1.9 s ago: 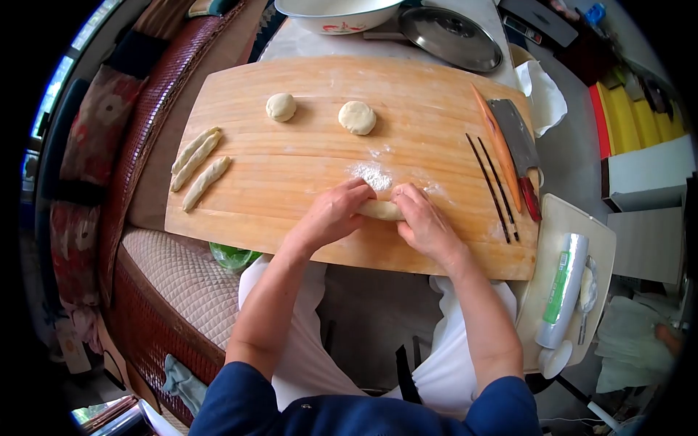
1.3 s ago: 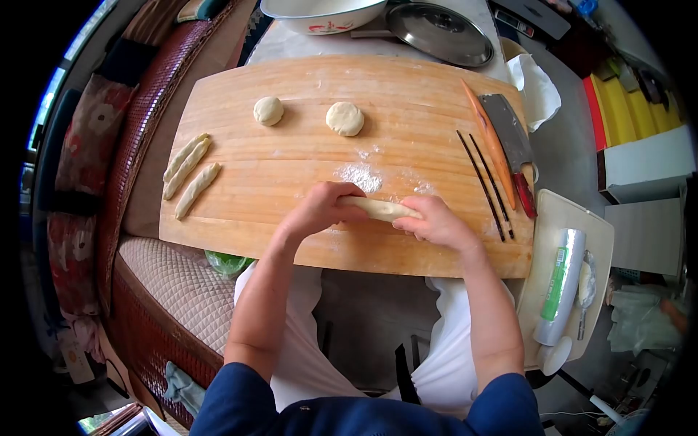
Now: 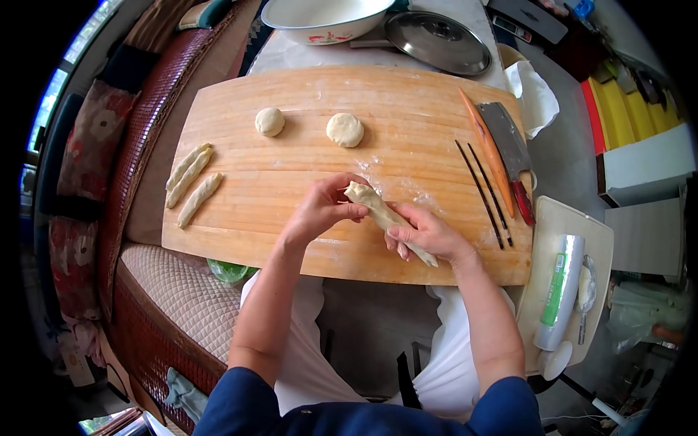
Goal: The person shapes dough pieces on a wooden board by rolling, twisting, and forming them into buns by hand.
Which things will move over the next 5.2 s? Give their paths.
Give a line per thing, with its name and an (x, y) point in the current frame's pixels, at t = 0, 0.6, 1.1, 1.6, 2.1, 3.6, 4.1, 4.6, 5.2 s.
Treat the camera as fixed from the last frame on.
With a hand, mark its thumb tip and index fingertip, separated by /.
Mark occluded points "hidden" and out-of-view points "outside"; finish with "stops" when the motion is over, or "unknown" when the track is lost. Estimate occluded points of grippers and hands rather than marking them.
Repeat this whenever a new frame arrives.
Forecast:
pale dough piece: (388, 220) (394, 222) (400, 222) (399, 221) (393, 218) (378, 213) (373, 212) (366, 212) (365, 213)
left hand: (367, 212)/(371, 185) (359, 201)/(367, 189) (354, 182)/(368, 175) (361, 209)/(370, 185) (356, 191)/(363, 192) (339, 202)/(342, 195) (327, 204)/(331, 194) (329, 213)/(335, 196) (329, 218)/(339, 199)
right hand: (388, 229)/(378, 217) (395, 222)/(385, 223) (399, 218)/(387, 225) (404, 218)/(390, 226) (407, 208)/(385, 214) (414, 220)/(413, 204) (413, 221)/(413, 208) (400, 229)/(404, 206) (399, 229)/(401, 212)

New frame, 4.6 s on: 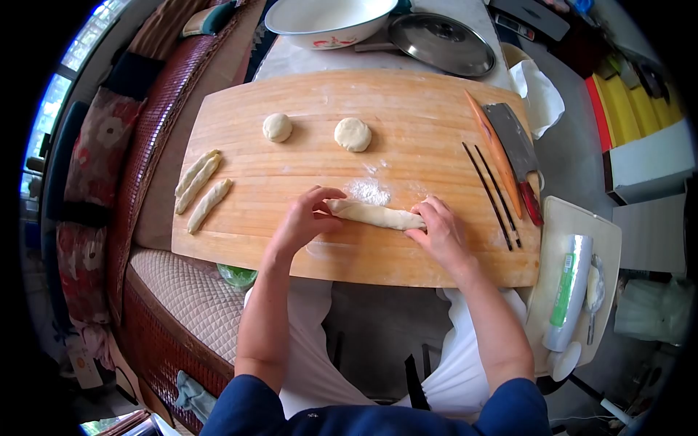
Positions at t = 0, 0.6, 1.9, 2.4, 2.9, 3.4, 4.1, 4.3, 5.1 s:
pale dough piece: (375, 216) (374, 217) (379, 218) (386, 211) (389, 199) (394, 208) (393, 208) (393, 207) (397, 220)
left hand: (339, 218)/(344, 201) (339, 223)/(348, 204) (359, 220)/(358, 206) (373, 213)/(374, 195) (347, 196)/(381, 194) (388, 232)/(391, 197) (392, 213)/(386, 180) (386, 213)/(381, 186) (387, 235)/(386, 212)
right hand: (409, 232)/(412, 210) (408, 232)/(410, 215) (403, 231)/(403, 212) (395, 221)/(395, 208) (411, 205)/(413, 187) (411, 206)/(410, 191) (396, 216)/(390, 205) (397, 217)/(390, 207) (413, 227)/(404, 209)

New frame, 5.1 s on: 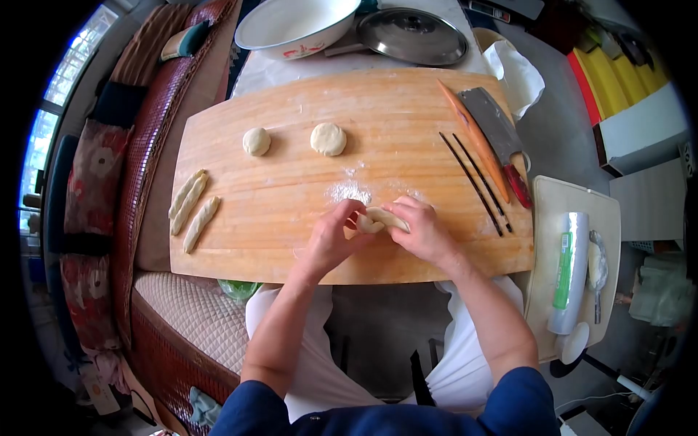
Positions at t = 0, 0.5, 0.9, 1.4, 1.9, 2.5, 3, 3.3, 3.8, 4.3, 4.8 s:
pale dough piece: (377, 219) (384, 220) (386, 219) (384, 226) (394, 227) (397, 230) (400, 219) (403, 219) (411, 225) (407, 226) (406, 228)
left hand: (369, 235)/(366, 211) (383, 231)/(379, 210) (385, 226)/(376, 205) (378, 242)/(384, 205) (397, 240)/(389, 209) (393, 243)/(401, 210) (398, 233)/(396, 205) (404, 231)/(397, 203) (406, 241)/(407, 205) (409, 235)/(402, 210) (399, 242)/(401, 210)
right hand: (394, 224)/(383, 207) (400, 225)/(396, 214) (398, 233)/(402, 227) (402, 233)/(396, 214) (408, 246)/(415, 235) (416, 241)/(420, 224) (418, 233)/(423, 221) (418, 236)/(423, 233) (416, 238)/(419, 236) (414, 244)/(417, 243) (423, 239)/(421, 238)

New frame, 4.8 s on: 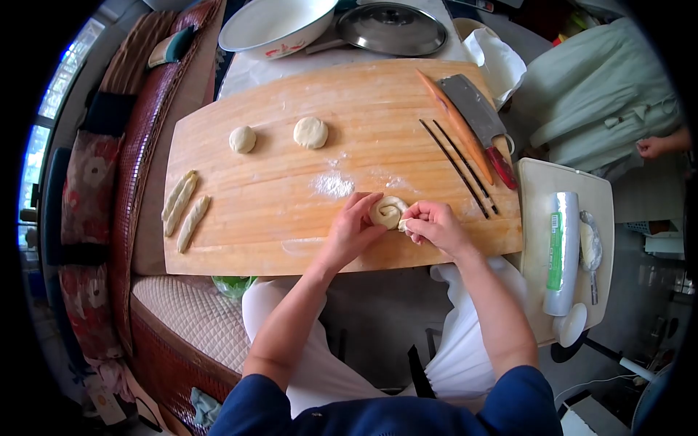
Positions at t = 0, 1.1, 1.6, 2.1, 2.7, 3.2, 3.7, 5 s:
pale dough piece: (388, 213) (383, 212) (394, 213) (404, 212) (399, 211) hidden hidden (396, 194)
left hand: (383, 227)/(383, 195) (382, 232)/(380, 197) (389, 238)/(389, 192) (412, 223)/(414, 203) (414, 222)/(420, 209) (409, 171)/(406, 164) (413, 192)/(416, 175) (407, 157)/(405, 133)
right hand: (406, 223)/(404, 222) (390, 215)/(390, 213) (432, 187)/(425, 179) (431, 186)/(426, 181) (442, 182)/(438, 176) (449, 176)/(445, 170) (464, 173)/(459, 166) (457, 165)/(451, 159)

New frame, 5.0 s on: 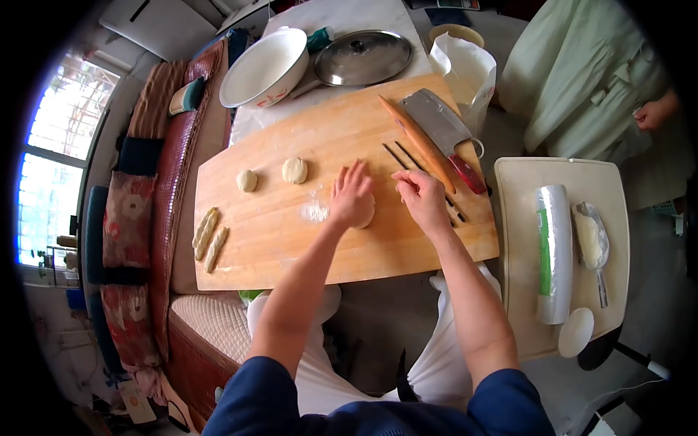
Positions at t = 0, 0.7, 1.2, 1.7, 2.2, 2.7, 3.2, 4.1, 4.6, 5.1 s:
pale dough piece: (364, 215) (344, 193) (357, 201) (352, 204) (347, 207) (347, 207) (346, 205) hidden hidden (245, 218)
left hand: (370, 181)/(366, 160) (349, 205)/(345, 181) (370, 197)/(351, 177) (372, 208)/(369, 182) (334, 261)/(334, 254) (329, 220)/(328, 217) (346, 225)/(337, 206) (368, 197)/(359, 177) (322, 246)/(323, 234) (220, 232)/(210, 226)
right hand: (401, 182)/(396, 178) (400, 185)/(396, 181) (400, 184)/(395, 180) (393, 187)/(389, 183) (386, 194)/(383, 189) (380, 200)/(377, 196) stops

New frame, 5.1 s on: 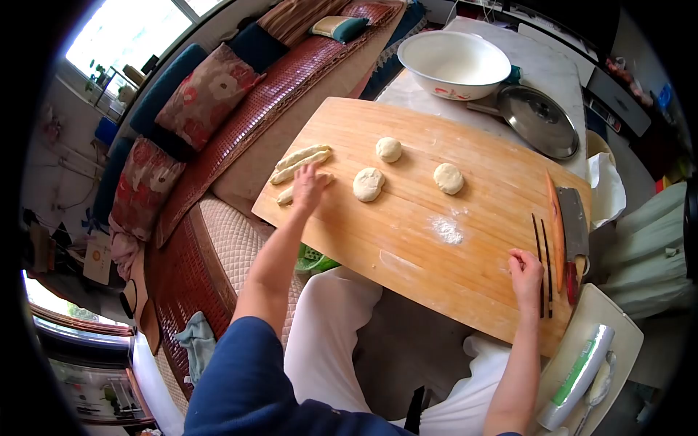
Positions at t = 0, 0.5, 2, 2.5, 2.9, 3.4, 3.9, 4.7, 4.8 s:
pale dough piece: (301, 189) (293, 187) (459, 228) (461, 232) (463, 247) (466, 248) (471, 246) (455, 229) (455, 230)
left hand: (325, 177)/(318, 162) (301, 185)/(297, 178) (453, 220)/(462, 207) (444, 231)/(454, 212) (449, 244)/(463, 221) (449, 220)/(456, 215) (457, 212)/(466, 205) (441, 205)/(440, 194) (442, 204)/(440, 195)
right hand: (514, 258)/(512, 253) (502, 255)/(501, 250) (477, 250)/(467, 242) (482, 248)/(482, 235) (468, 251)/(459, 248) (478, 249)/(461, 250) (484, 243)/(465, 247) (478, 261)/(467, 245) (481, 265)/(471, 248)

